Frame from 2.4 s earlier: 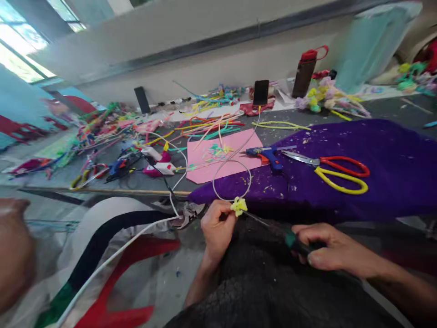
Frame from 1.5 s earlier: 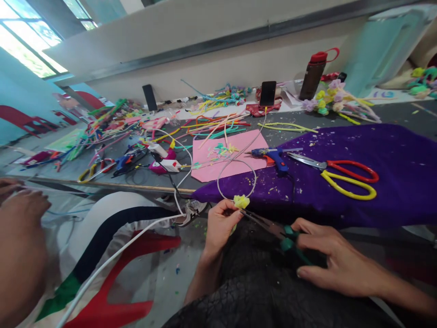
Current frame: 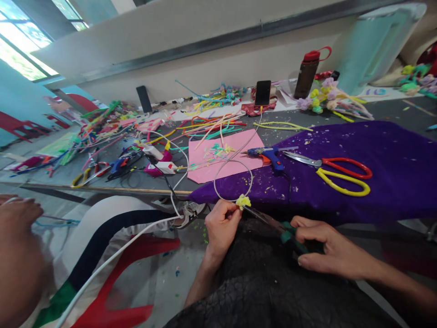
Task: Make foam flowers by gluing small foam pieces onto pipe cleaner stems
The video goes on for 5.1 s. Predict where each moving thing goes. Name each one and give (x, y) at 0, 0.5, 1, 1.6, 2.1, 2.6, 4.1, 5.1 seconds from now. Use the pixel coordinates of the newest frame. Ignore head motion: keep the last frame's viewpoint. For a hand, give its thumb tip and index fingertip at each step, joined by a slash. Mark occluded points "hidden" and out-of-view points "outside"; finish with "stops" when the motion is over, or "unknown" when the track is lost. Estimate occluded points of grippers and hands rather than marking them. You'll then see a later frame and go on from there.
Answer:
green-handled long-nose pliers: (287, 232) (289, 234) (288, 234) (287, 234) (289, 234) (292, 235) (290, 234) (298, 240)
right hand: (299, 261)/(313, 258) (302, 265)/(315, 260) (301, 263)/(314, 259) (300, 260)/(311, 258) (302, 249)/(306, 258) (306, 262)/(319, 260) (303, 249)/(306, 258) (321, 274)/(318, 270)

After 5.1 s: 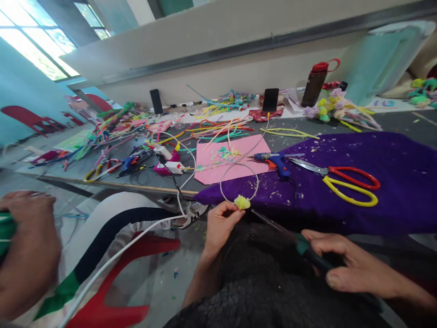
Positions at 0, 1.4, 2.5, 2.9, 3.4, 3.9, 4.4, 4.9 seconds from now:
green-handled long-nose pliers: (302, 245) (294, 238) (294, 234) (310, 230) (303, 231) (295, 239) (294, 236) (294, 235)
right hand: (326, 280)/(323, 277) (306, 269)/(323, 266) (309, 266)/(321, 264) (348, 294)/(321, 263) (320, 273)/(317, 261) (313, 273)/(318, 267) (310, 269)/(314, 263) (309, 267)/(318, 261)

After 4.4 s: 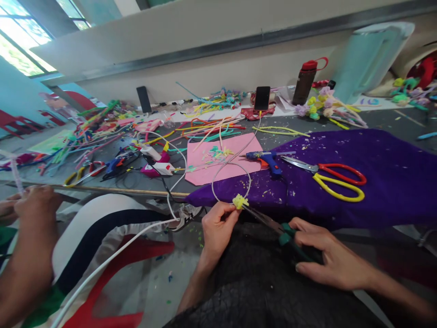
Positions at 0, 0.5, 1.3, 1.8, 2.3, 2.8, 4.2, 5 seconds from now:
right hand: (302, 268)/(306, 262) (301, 265)/(310, 260) (300, 264)/(311, 260) (300, 265)/(310, 260) (299, 262)/(309, 261) (299, 266)/(311, 261) (305, 266)/(310, 262) (303, 268)/(316, 263)

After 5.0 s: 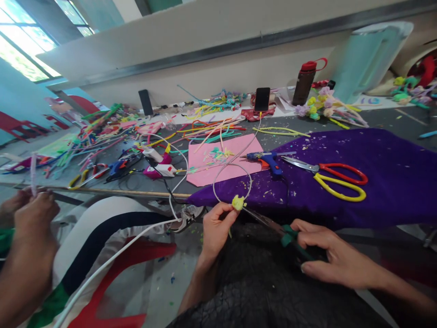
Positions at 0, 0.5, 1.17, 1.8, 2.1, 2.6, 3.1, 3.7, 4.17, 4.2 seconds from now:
right hand: (305, 268)/(317, 263) (301, 266)/(314, 262) (301, 264)/(315, 262) (306, 259)/(309, 263) (307, 254)/(303, 261) (310, 270)/(324, 265) (305, 265)/(318, 262) (302, 266)/(316, 263) stops

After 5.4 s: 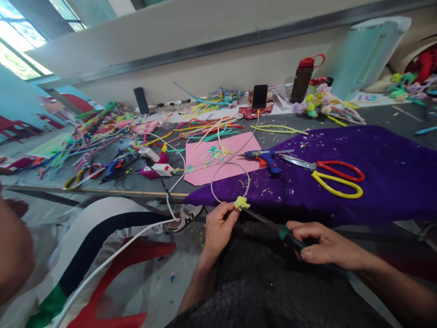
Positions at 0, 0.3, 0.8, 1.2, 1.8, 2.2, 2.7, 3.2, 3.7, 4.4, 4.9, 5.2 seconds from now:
yellow flower on green pipe cleaner stem: (241, 203) (229, 201) (210, 195) (213, 195) (232, 204) (235, 206) (238, 207) (239, 208) (240, 207) (243, 207) (235, 204) (228, 202)
green-handled long-nose pliers: (285, 234) (292, 239) (284, 246) (282, 243) (288, 237) (292, 237) (291, 237) (289, 236) (290, 237) (292, 234) (301, 232) (292, 243)
left hand: (238, 212)/(239, 214) (229, 209)/(233, 211) (212, 202)/(217, 204) (214, 203)/(219, 205) (230, 212)/(235, 214) (235, 213)/(237, 218) (237, 214)/(238, 221) (237, 215)/(238, 221) (238, 215)/(240, 222) (238, 215)/(240, 222) (233, 210)/(235, 215) (228, 209)/(234, 213)
right hand: (302, 257)/(306, 259) (316, 270)/(319, 268) (309, 284)/(312, 275) (301, 278)/(307, 268) (300, 267)/(312, 264) (307, 268)/(318, 265) (304, 267)/(316, 265) (304, 266)/(316, 264) (302, 262)/(318, 263) (308, 250)/(315, 259) (320, 256)/(324, 261) (316, 272)/(324, 270)

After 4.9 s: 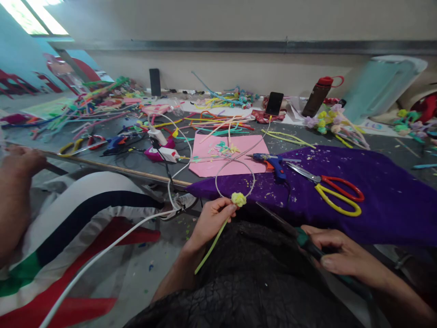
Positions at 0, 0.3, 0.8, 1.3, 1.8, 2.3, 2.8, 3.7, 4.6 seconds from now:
green-handled long-nose pliers: (302, 238) (293, 246) (285, 245) (284, 242) stops
left hand: (236, 206)/(237, 212) (233, 204)/(237, 209) (231, 204)/(234, 211) (238, 210)/(238, 217) (239, 213)/(240, 219) (236, 213)/(238, 222) (237, 213)/(240, 222) (239, 213)/(241, 222) (233, 208)/(236, 214)
right hand: (320, 262)/(321, 268) (316, 277)/(320, 277) (302, 276)/(312, 272) (302, 275)/(311, 271) (306, 264)/(308, 273) (305, 256)/(306, 274) (303, 256)/(303, 273) (292, 262)/(304, 266) (299, 270)/(308, 268)

